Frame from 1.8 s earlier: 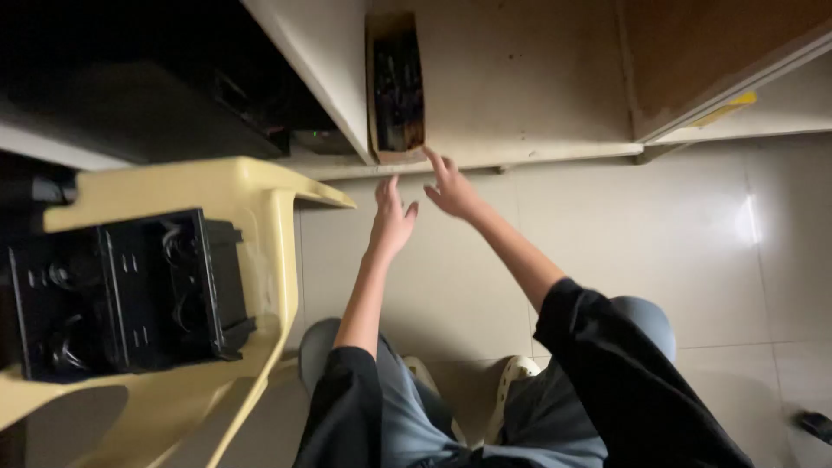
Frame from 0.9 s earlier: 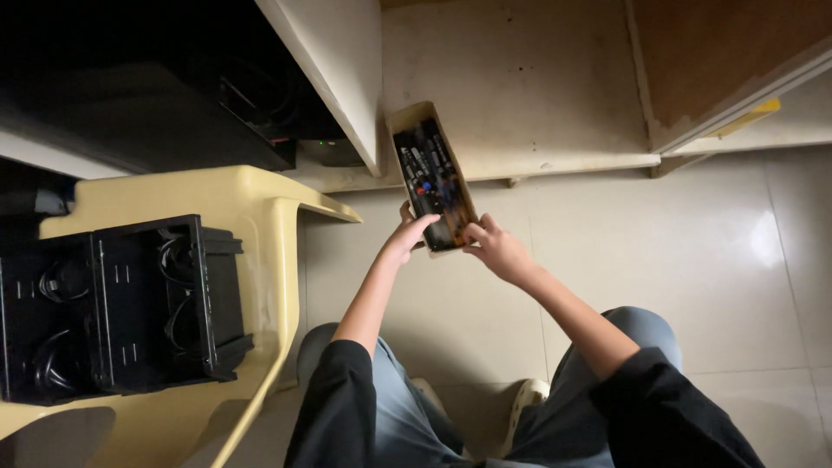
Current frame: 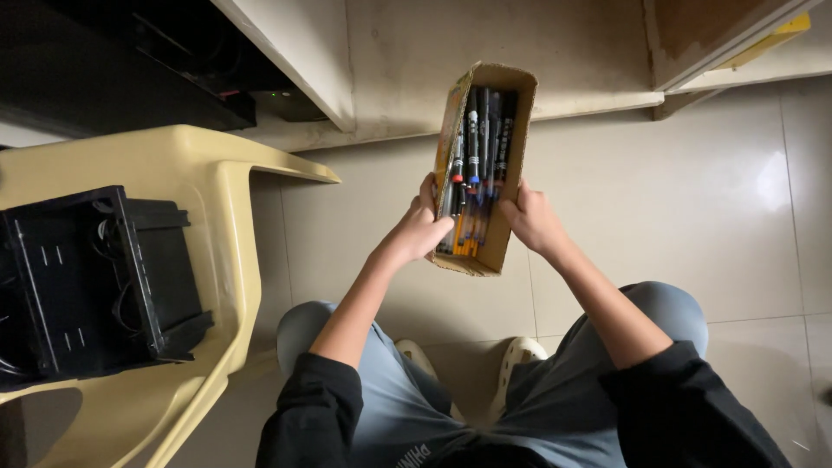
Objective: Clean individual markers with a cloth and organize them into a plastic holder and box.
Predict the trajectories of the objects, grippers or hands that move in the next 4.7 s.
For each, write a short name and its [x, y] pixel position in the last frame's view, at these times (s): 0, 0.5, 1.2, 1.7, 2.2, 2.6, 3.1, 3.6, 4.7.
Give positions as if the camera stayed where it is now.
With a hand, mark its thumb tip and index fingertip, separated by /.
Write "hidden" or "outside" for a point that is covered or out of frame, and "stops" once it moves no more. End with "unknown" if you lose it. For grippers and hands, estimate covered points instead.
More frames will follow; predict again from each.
cardboard box of markers: [481, 169] [459, 194] [465, 202] [481, 277] outside outside outside hidden hidden
left hand: [448, 216]/[426, 170] [441, 211]/[419, 172] [442, 228]/[422, 178] [439, 318]/[416, 230] [254, 465]/[215, 291] outside outside unknown
right hand: [505, 199]/[500, 179] [491, 218]/[489, 187] [492, 235]/[506, 199] [530, 298]/[540, 243] outside/[442, 347] outside unknown

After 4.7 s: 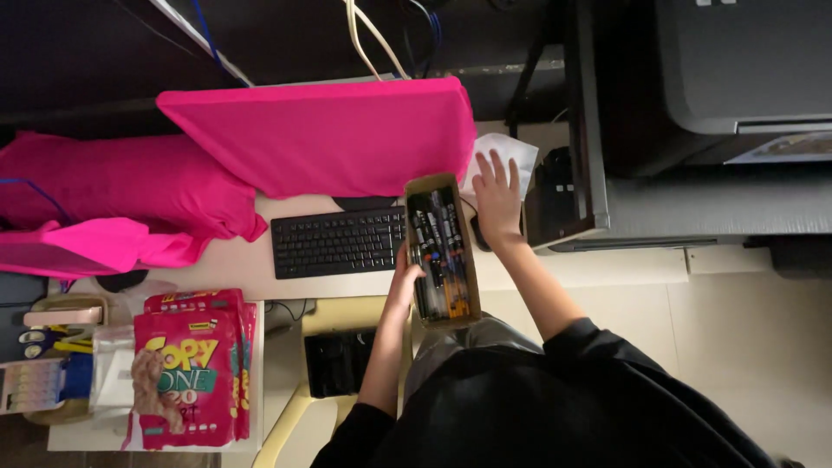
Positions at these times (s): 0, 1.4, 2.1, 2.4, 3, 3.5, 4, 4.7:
cardboard box of markers: [441, 251] outside outside outside outside [139, 392] [119, 374] [119, 374]
translucent plastic compartment holder: [501, 166] outside outside outside outside outside outside [30, 264]
left hand: [422, 270]/[408, 238] outside outside outside outside [118, 419]/[123, 390] [69, 333]/[67, 312] [94, 263]/[97, 247]
right hand: [483, 189]/[482, 181] outside outside outside outside [28, 448]/[15, 454] [39, 344]/[45, 344] [83, 280]/[87, 281]

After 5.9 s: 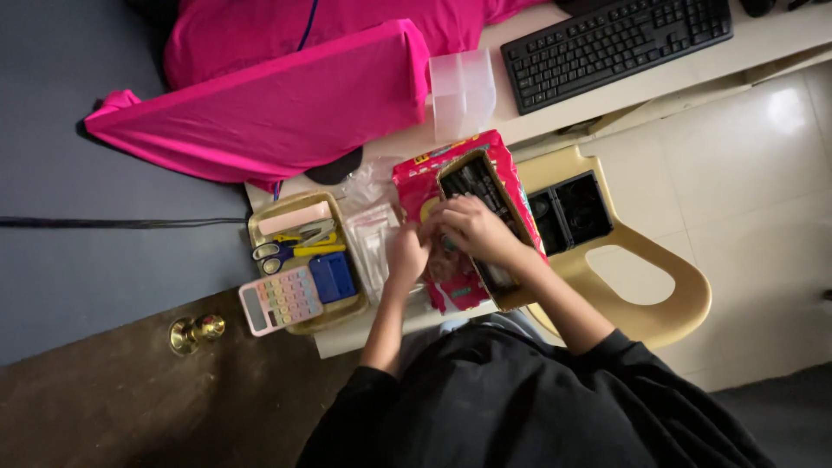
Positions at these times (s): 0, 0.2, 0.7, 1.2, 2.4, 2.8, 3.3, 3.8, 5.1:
translucent plastic compartment holder: [462, 94] [462, 94] [462, 94] [473, 97] [585, 236] [616, 316] [656, 348] [651, 367] [648, 288]
pink patterned cloth: [439, 247] [416, 214] [507, 167] [558, 174] [543, 196] [629, 232] [713, 284] [653, 265] [595, 256]
left hand: [427, 234]/[416, 228] [431, 216]/[421, 211] [511, 193]/[509, 178] [482, 93]/[480, 40] [554, 264]/[527, 237] [593, 353]/[556, 302] [562, 318]/[542, 290] [616, 342]/[619, 319] [540, 325]/[559, 312]
right hand: [443, 230]/[437, 224] [435, 236]/[430, 203] [531, 158]/[485, 153] [595, 152]/[585, 136] [543, 264]/[570, 198] [681, 249]/[680, 212] [768, 345]/[768, 281] [705, 360]/[711, 322] [618, 358]/[673, 349]

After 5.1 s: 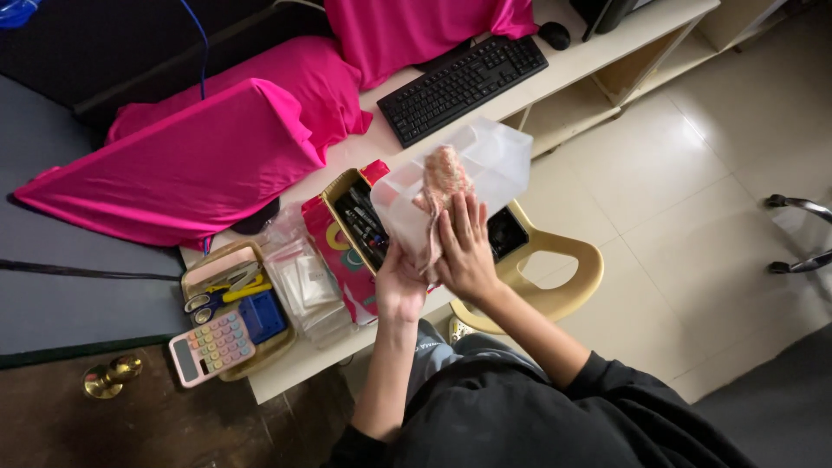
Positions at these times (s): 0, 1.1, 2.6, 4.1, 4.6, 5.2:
translucent plastic compartment holder: [451, 182] [413, 237] [423, 244] [414, 215] [383, 216] [415, 216]
pink patterned cloth: [442, 195] [522, 196] [525, 194] [465, 242] [439, 241] [451, 242]
left hand: [390, 243]/[400, 226] [349, 271]/[357, 253] [363, 258]/[361, 235] [381, 277]/[340, 237] [353, 262]/[320, 228] [399, 272]/[352, 235]
right hand: [441, 241]/[452, 202] [533, 181]/[521, 179] [524, 191]/[527, 175] [448, 241]/[454, 208] [444, 253]/[437, 227] [430, 274]/[441, 212]

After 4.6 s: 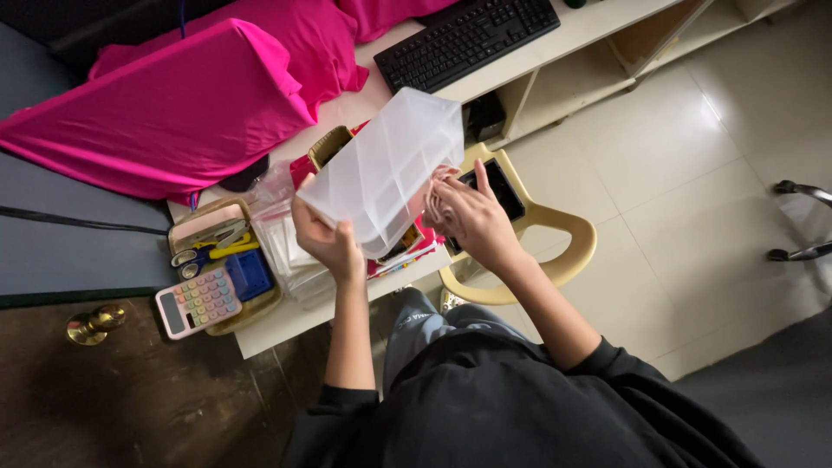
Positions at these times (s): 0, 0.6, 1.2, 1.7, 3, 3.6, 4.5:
translucent plastic compartment holder: [383, 172] [417, 174] [399, 173] [412, 173] [399, 159] [397, 163] [409, 161]
pink patterned cloth: [441, 202] [452, 203] [435, 201] [436, 221] [399, 201] [418, 223] [419, 245]
left hand: [350, 216]/[318, 181] [396, 231]/[351, 190] [369, 211]/[337, 180] [388, 230]/[347, 189] [360, 206]/[334, 180] [375, 206]/[336, 182] [403, 204]/[354, 185]
right hand: [445, 214]/[439, 187] [429, 234]/[444, 170] [439, 222]/[433, 204] [422, 238]/[423, 198] [416, 240]/[400, 220] [406, 247]/[409, 208] [415, 253]/[412, 243]

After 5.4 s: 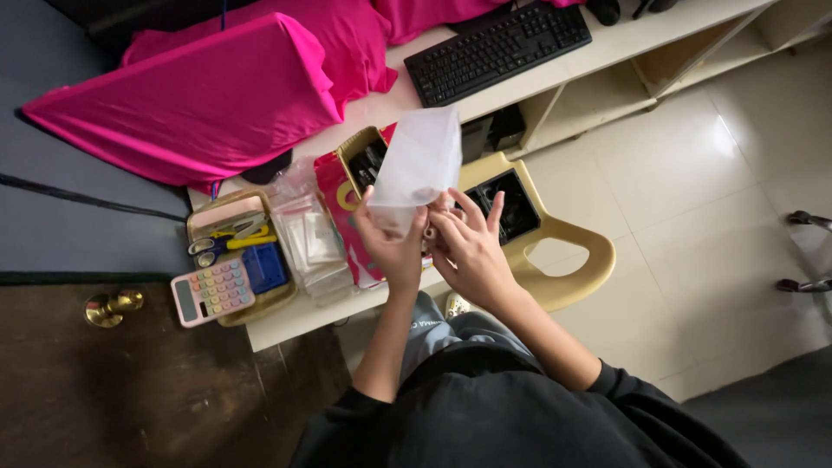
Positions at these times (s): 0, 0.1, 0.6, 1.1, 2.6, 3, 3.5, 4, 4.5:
translucent plastic compartment holder: [416, 166] [406, 162] [350, 69] [337, 33] stops
pink patterned cloth: [435, 224] [429, 213] [399, 152] [420, 152] [413, 182] [430, 159] [407, 153] [393, 122] [377, 151]
black marker: hidden hidden hidden hidden hidden hidden [400, 164] [388, 145] [356, 129]
left hand: [421, 209]/[369, 190] [418, 205]/[366, 186] [365, 106]/[324, 76] [369, 64]/[349, 18] [378, 144]/[384, 139] [380, 164]/[383, 166] [395, 173]/[404, 155] [402, 170]/[395, 149] [362, 123]/[369, 128]
right hand: [433, 247]/[430, 216] [428, 242]/[423, 213] [422, 160]/[415, 141] [425, 163]/[430, 133] [428, 188]/[416, 186] [439, 155]/[430, 152] [411, 150]/[405, 150] [400, 102]/[376, 114] [377, 130]/[370, 142]

